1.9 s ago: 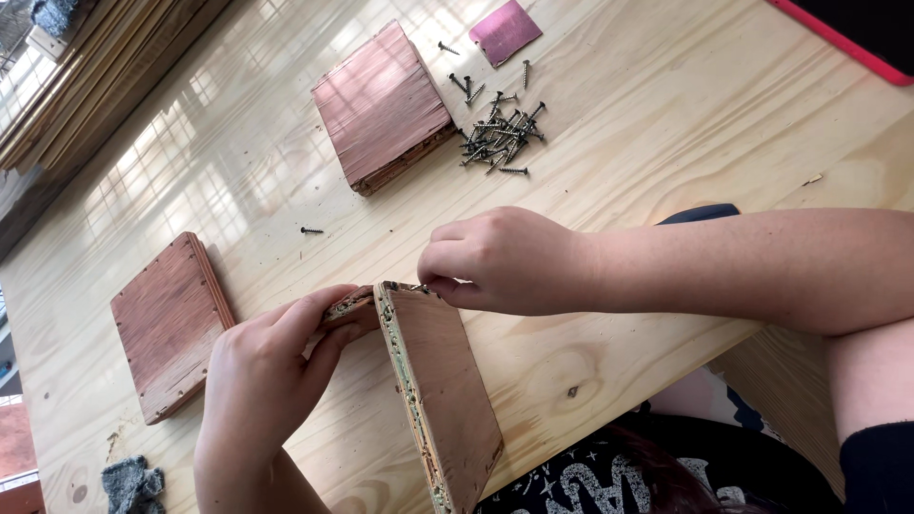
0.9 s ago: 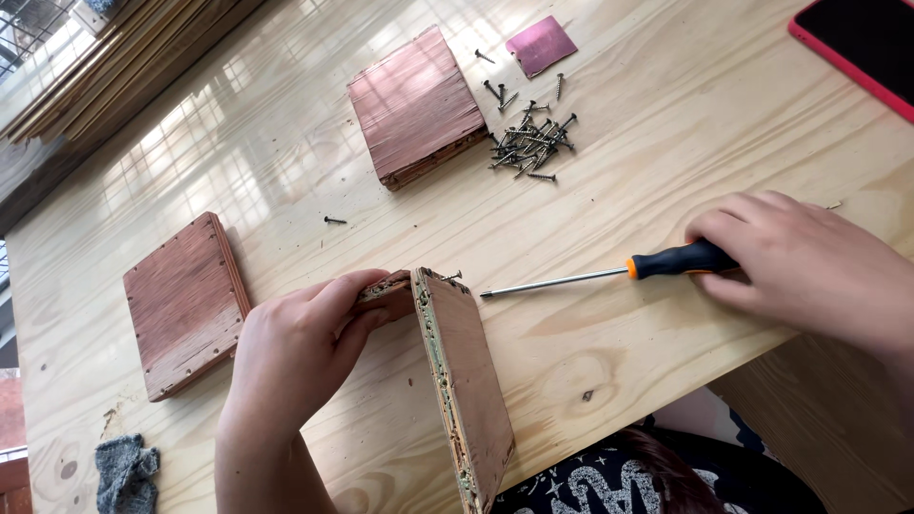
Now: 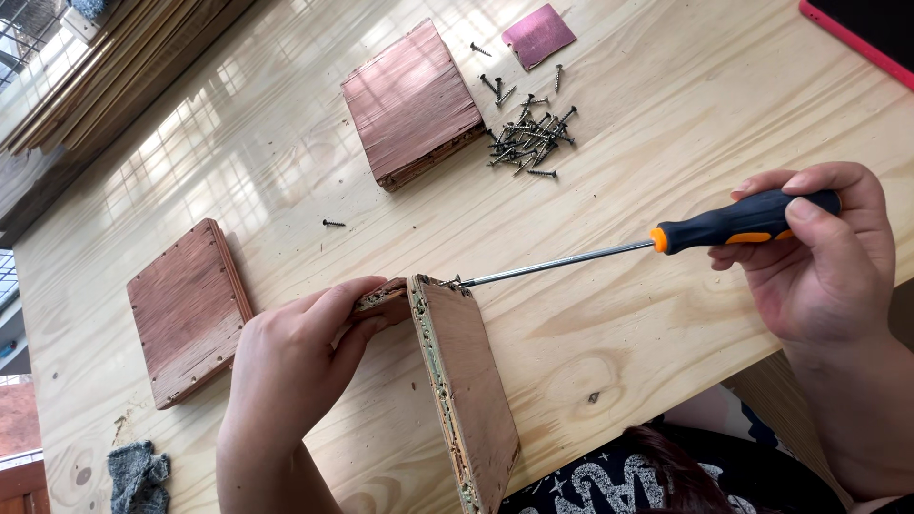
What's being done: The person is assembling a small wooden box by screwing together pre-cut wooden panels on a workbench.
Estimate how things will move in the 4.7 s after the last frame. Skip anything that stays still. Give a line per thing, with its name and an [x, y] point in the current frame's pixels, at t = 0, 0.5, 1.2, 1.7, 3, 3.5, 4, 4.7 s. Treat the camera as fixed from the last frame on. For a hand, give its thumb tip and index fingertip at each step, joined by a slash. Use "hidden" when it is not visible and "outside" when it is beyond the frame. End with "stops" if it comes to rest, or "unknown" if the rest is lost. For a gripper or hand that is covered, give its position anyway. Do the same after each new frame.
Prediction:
black and orange screwdriver: [654, 241] [656, 237] [639, 217] [637, 193] [635, 196] [629, 198] stops
right hand: [792, 210]/[798, 187] [797, 204]/[801, 183] [799, 149]/[751, 162] [788, 143]/[768, 96] [771, 159]/[760, 110] [777, 133]/[750, 125] [772, 123]/[739, 131] [779, 133]/[747, 117]

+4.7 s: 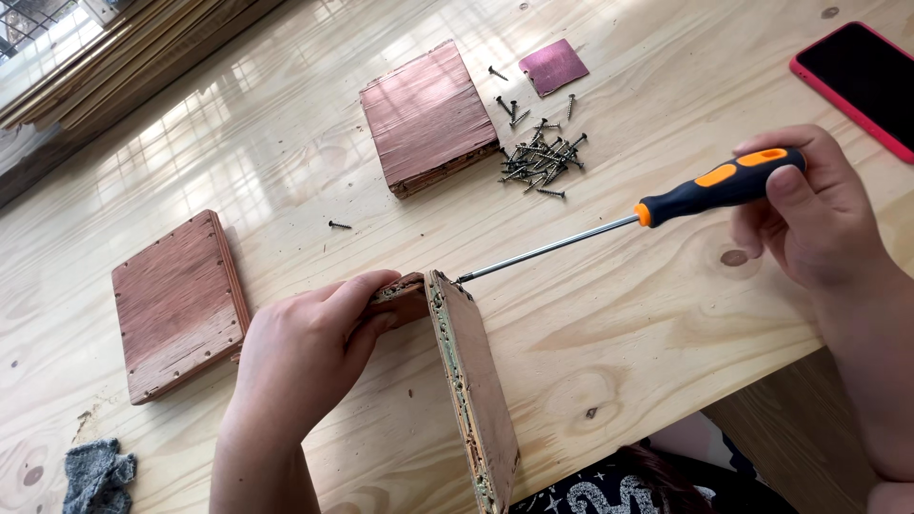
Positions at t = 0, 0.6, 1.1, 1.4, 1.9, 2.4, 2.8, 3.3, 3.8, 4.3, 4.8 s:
black and orange screwdriver: [636, 217] [634, 230] [631, 227] [632, 232] [628, 231] [629, 229] [629, 228] [629, 225] [662, 199] [712, 200] [749, 207]
left hand: [388, 310]/[387, 283] [389, 310]/[388, 283] [389, 311]/[390, 283] [386, 313]/[390, 284] [389, 312]/[390, 282] [388, 311]/[387, 284] [387, 314]/[388, 284] [386, 311]/[386, 282] [390, 324]/[383, 260] [328, 203]/[304, 122] [382, 205]/[375, 104]
right hand: [780, 169]/[749, 154] [763, 160]/[742, 191] [759, 175]/[737, 169] [769, 165]/[733, 203] [766, 181]/[720, 181] [758, 202]/[736, 161] [756, 201]/[734, 163] [764, 195]/[722, 167] [799, 147]/[758, 152] [871, 210]/[826, 199] unknown

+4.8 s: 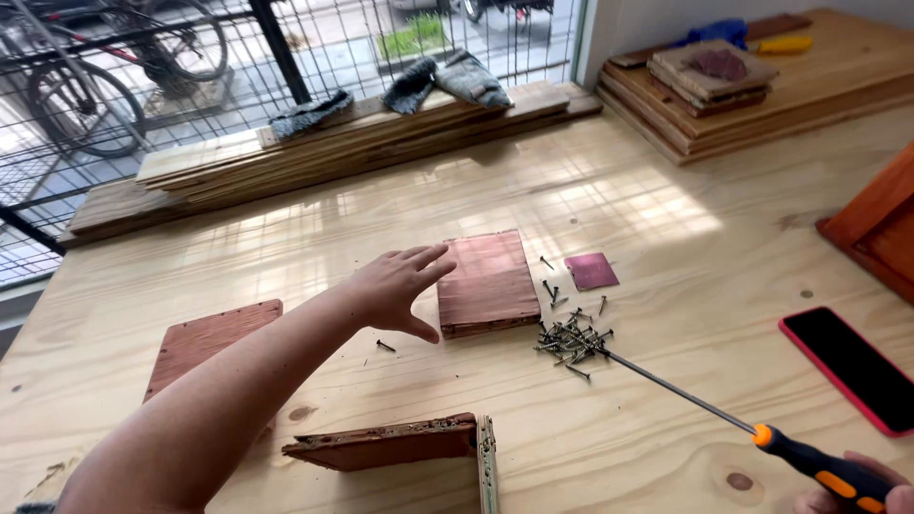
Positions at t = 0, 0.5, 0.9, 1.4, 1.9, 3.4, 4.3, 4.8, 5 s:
black and orange screwdriver: [750, 440] [772, 446] [754, 437] [752, 442] [743, 425] [676, 455] [598, 486] stops
square reddish plywood panel: [487, 280] [486, 280] [475, 259] [319, 235] outside outside outside outside outside
left hand: [436, 343]/[455, 264] [460, 346]/[477, 282] [442, 291]/[454, 266] [254, 288]/[250, 259] outside outside outside outside outside

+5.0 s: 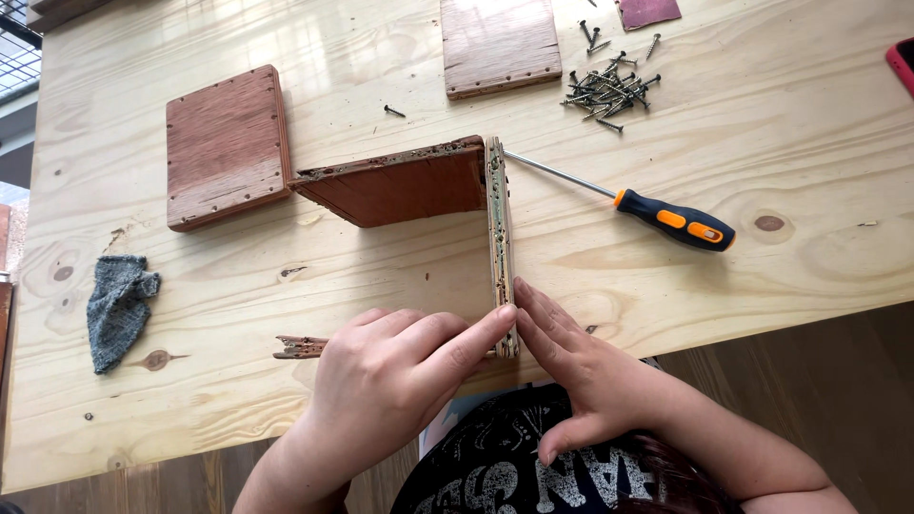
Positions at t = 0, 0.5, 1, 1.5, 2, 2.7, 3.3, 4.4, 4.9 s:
square reddish plywood panel: [386, 348] [385, 343] [380, 351] [377, 372] [318, 352] [326, 343] [316, 356] [321, 364] [359, 345]
metal screw: hidden hidden hidden hidden [556, 322] [530, 347] [530, 354] stops
metal screw: hidden hidden hidden hidden hidden hidden hidden [646, 99] [604, 211]
left hand: [475, 340]/[509, 310] [464, 328]/[515, 318] [464, 340]/[512, 326] [481, 364]/[513, 334] [495, 352]/[515, 322] [493, 345]/[519, 321] [490, 355]/[514, 328] [494, 358]/[518, 331] [499, 357]/[507, 333]
right hand: [544, 463]/[513, 315] [697, 374]/[699, 391] [718, 289]/[723, 283] [624, 125]/[626, 120] [576, 321]/[569, 319] [544, 368]/[544, 348] [613, 251]/[622, 201] [632, 107]/[632, 105] [572, 338]/[567, 338]

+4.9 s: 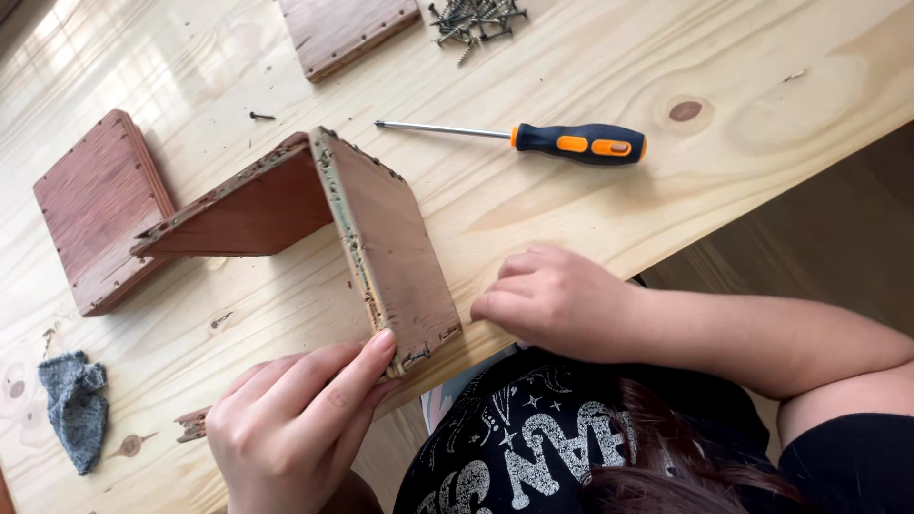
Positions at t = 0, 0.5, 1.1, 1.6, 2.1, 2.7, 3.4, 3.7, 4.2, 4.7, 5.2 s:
square reddish plywood panel: [194, 424] [198, 419] [193, 424] [184, 445] [179, 453] [172, 437] [174, 427] [164, 434] [166, 458] [168, 450] [166, 445]
metal screw: [473, 162] [455, 331] [450, 332] [447, 348] [447, 348] hidden hidden hidden hidden hidden hidden
metal screw: hidden hidden hidden hidden hidden hidden hidden hidden hidden [435, 91] [422, 348]
right hand: [485, 308]/[483, 309] [465, 328]/[463, 323] [453, 334]/[470, 321] [509, 61]/[501, 45] [471, 43]/[458, 46] [480, 318]/[478, 319] [453, 327]/[446, 319] [480, 285]/[483, 253] [460, 57]/[475, 36] [461, 107]/[454, 106] [446, 336]/[435, 340]

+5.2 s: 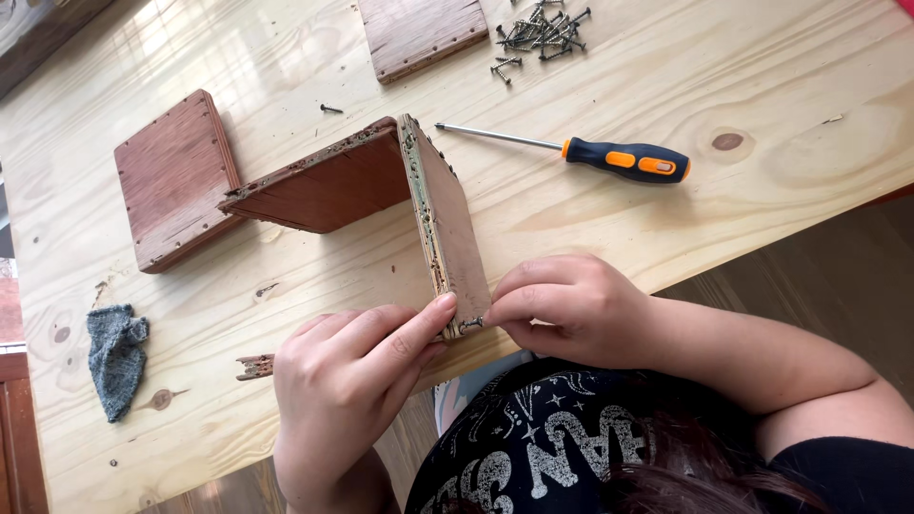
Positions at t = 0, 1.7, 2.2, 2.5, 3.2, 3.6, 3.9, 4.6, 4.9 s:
black and orange screwdriver: [563, 148] [692, 229] [703, 260] [711, 279] [727, 295] [724, 288] [708, 288] [692, 288] [685, 300]
square reddish plywood panel: [257, 367] [246, 367] [241, 361] [240, 360] [241, 359] [247, 358] stops
left hand: [437, 333]/[449, 304] [424, 332]/[439, 307] [416, 326]/[438, 303] [417, 324]/[436, 302] [418, 323]/[437, 301] [420, 324]/[438, 303] stops
right hand: [500, 315]/[489, 316] [859, 219]/[839, 192] unknown

